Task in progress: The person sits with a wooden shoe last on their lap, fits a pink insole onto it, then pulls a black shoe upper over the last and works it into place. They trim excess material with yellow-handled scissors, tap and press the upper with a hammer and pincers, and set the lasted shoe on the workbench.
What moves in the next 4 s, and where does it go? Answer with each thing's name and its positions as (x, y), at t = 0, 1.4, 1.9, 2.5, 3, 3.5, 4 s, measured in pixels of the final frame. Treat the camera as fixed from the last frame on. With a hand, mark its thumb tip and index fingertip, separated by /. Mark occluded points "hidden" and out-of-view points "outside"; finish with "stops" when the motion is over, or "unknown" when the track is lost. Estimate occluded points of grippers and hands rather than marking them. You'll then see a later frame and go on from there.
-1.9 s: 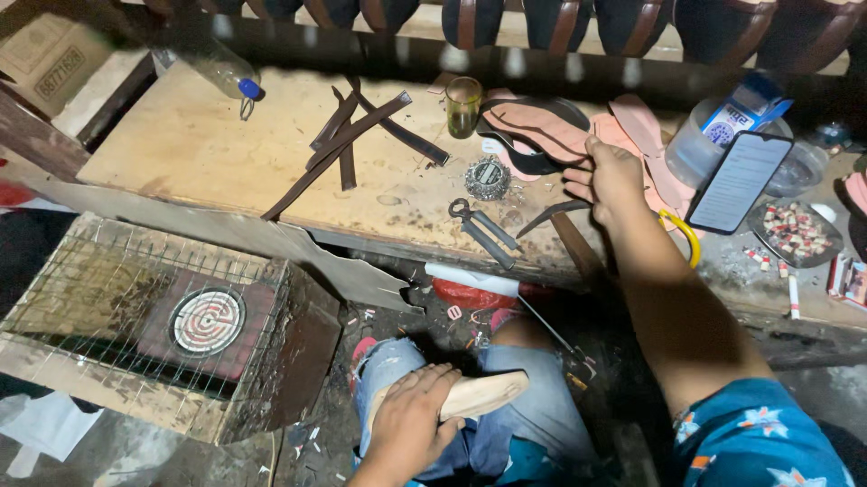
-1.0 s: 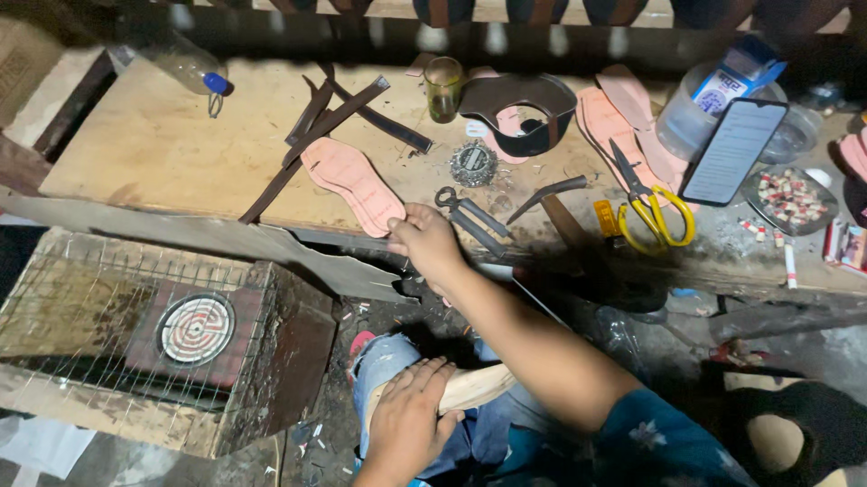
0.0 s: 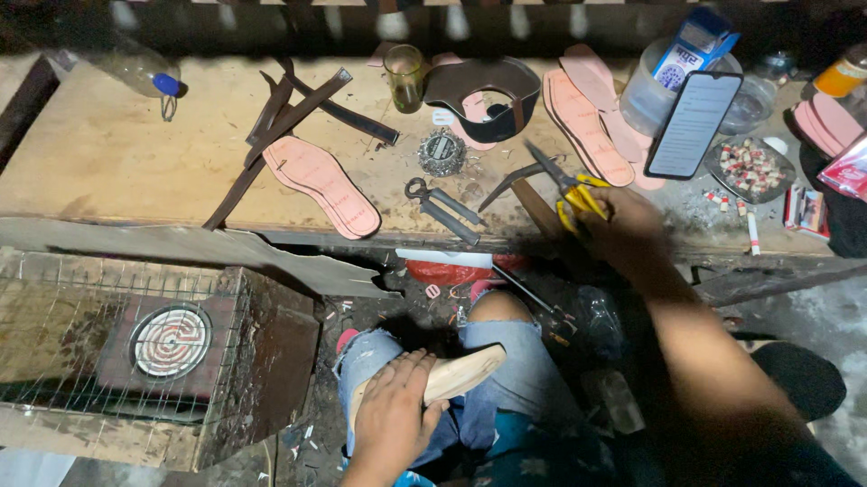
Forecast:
wooden shoe last: (436, 379) (425, 472) (323, 445) (361, 448) (371, 431) (347, 439) (380, 414)
yellow-handled scissors: (572, 189) (552, 219) stops
pink insole with brown backing: (587, 127) (412, 388) outside (333, 473) outside (356, 450) (420, 403)
left hand: (442, 405)/(429, 354) (438, 472)/(400, 408) (353, 448)/(376, 449) (336, 476)/(325, 444) (329, 427)/(336, 422) (333, 429)/(324, 396) (349, 455)/(331, 410)
right hand: (580, 210)/(588, 193) (513, 408)/(501, 377) (397, 452)/(364, 442) (401, 441)/(410, 414) (413, 457)/(407, 441) (403, 450)/(391, 387) (459, 384)/(451, 341)

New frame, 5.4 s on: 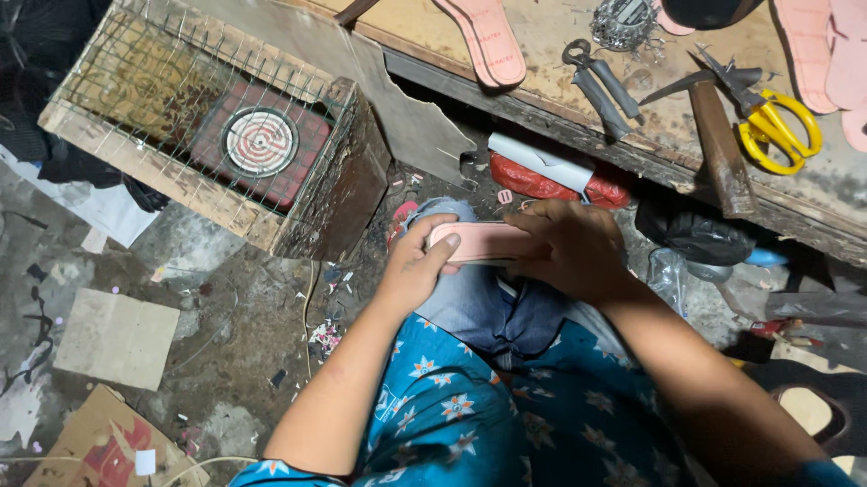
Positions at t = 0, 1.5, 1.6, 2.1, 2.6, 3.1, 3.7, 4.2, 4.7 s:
wooden shoe last: (490, 261) (514, 248) (516, 245) (543, 267) (511, 266) (514, 264) (530, 251) (534, 242) (528, 247)
pink insole with brown backing: (508, 242) (514, 251) (517, 247) (553, 246) (538, 244) (534, 244) (538, 235) (546, 223) (541, 227)
left hand: (456, 238)/(459, 219) (426, 268)/(429, 242) (431, 262)/(432, 241) (481, 238)/(482, 228) (487, 270)/(478, 223) (491, 276)/(478, 219) (486, 258)/(479, 215) stops
right hand: (517, 272)/(514, 216) (614, 249)/(627, 246) (621, 242)/(633, 238) (611, 254)/(628, 222) (524, 270)/(521, 223) (522, 265)/(518, 219) (563, 182)/(568, 144) (662, 54)/(669, 47) (666, 44)/(677, 45)

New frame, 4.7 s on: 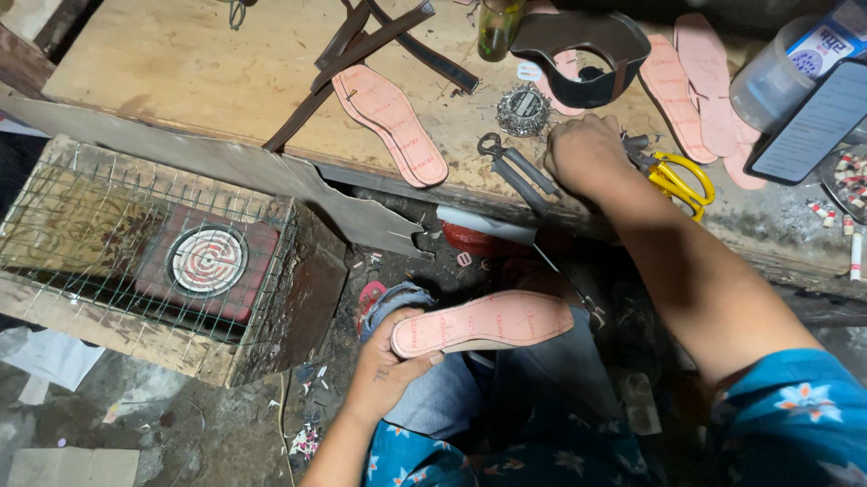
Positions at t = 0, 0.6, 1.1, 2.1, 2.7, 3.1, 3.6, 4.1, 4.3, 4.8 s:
right hand: (552, 144)/(563, 142) (558, 146)/(548, 135) (567, 141)/(564, 136) (551, 143)/(560, 140) (544, 137)/(562, 127) (513, 177)/(508, 180) (478, 249)/(474, 254) (474, 254)/(471, 260) (455, 284)/(458, 293) (417, 339)/(418, 336)

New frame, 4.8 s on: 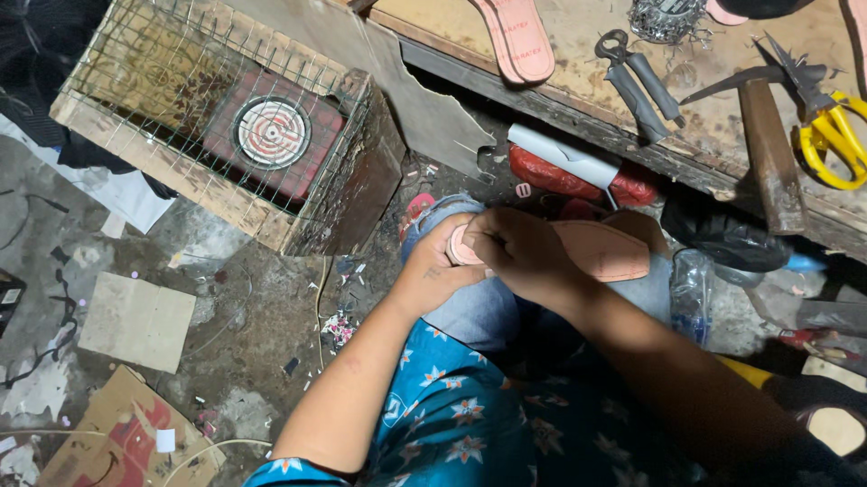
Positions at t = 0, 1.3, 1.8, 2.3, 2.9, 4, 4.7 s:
pink insole with brown backing: (558, 249) (560, 252) (555, 251) (553, 253) (535, 250) (551, 252) (546, 245)
wooden-handled hammer: (769, 146) (769, 146) (769, 146) (769, 146) (769, 146) (804, 84) (532, 263)
right hand: (475, 240)/(475, 238) (465, 245)/(467, 244) (448, 256)/(457, 248) (457, 255)/(464, 252) (504, 238)/(522, 233) (766, 146)/(778, 153) (531, 304)/(542, 252)

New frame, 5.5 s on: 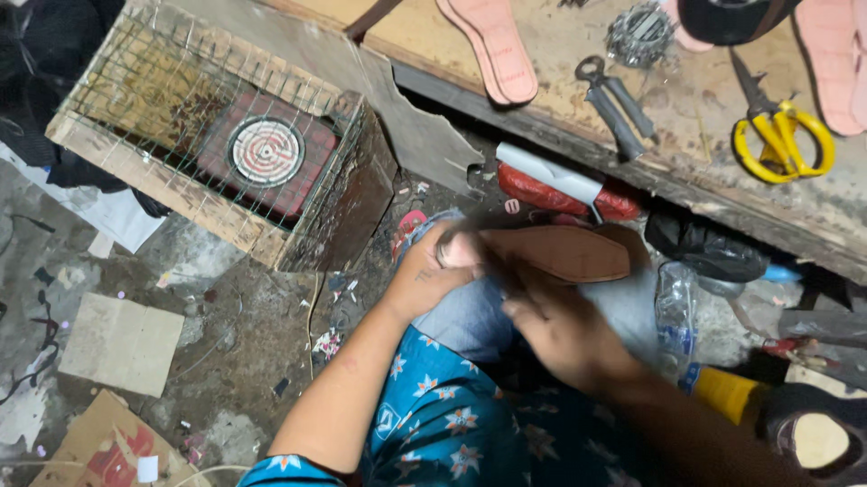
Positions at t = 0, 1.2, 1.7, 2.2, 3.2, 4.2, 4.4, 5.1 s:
wooden shoe last: (528, 265) (575, 277) (579, 346) (572, 347) (558, 290) (548, 267) (554, 261) (564, 249)
pink insole with brown backing: (536, 252) (570, 196) (563, 253) (556, 256) (550, 266) (550, 258) (557, 252) (567, 242)
wooden-handled hammer: (499, 268) (813, 162) (813, 178) stops
left hand: (478, 276)/(476, 232) (601, 289)/(608, 238) (519, 262)/(602, 274) (513, 269)/(601, 291) (562, 301)/(581, 234) (601, 297)/(610, 254) (606, 290)/(613, 248) (613, 281)/(623, 237)
right hand: (526, 303)/(531, 253) (781, 218)/(802, 195) (649, 278)/(592, 257) (620, 284)/(594, 260) (627, 315)/(628, 283) (628, 285)/(628, 257) (683, 171)/(674, 173) (678, 74)/(679, 64)

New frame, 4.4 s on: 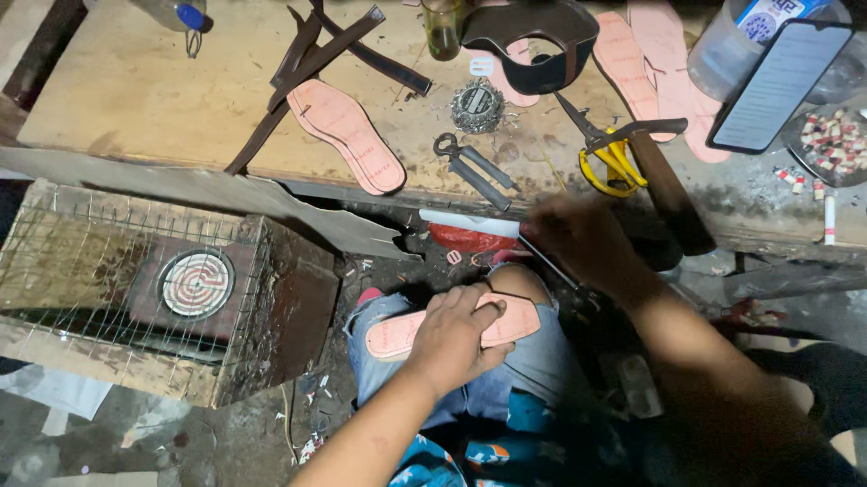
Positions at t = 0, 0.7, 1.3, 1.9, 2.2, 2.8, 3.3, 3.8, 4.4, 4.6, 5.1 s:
wooden shoe last: (454, 337) (459, 324) (461, 331) (459, 336) (456, 325) (455, 330) (452, 325) (456, 351) stops
pink insole with brown backing: (454, 327) (459, 316) (462, 324) (460, 326) (456, 317) (456, 322) (453, 317) (456, 341) stops
left hand: (508, 351)/(501, 309) (511, 340)/(506, 297) (514, 346)/(509, 303) (513, 349)/(506, 307) (508, 343)/(502, 300) (509, 345)/(501, 304) (505, 340)/(498, 299) (509, 367)/(502, 324) (517, 366)/(507, 333) (516, 365)/(507, 330) (510, 343)/(508, 328)
right hand: (538, 223)/(536, 223) (515, 138)/(513, 129) (551, 116)/(546, 112) (530, 133)/(518, 127) (510, 122)/(514, 124) (509, 127)/(514, 118) (515, 111)/(525, 100) (529, 286)/(526, 285) (523, 327)/(524, 318) (521, 327)/(522, 319) (523, 347)/(513, 332)

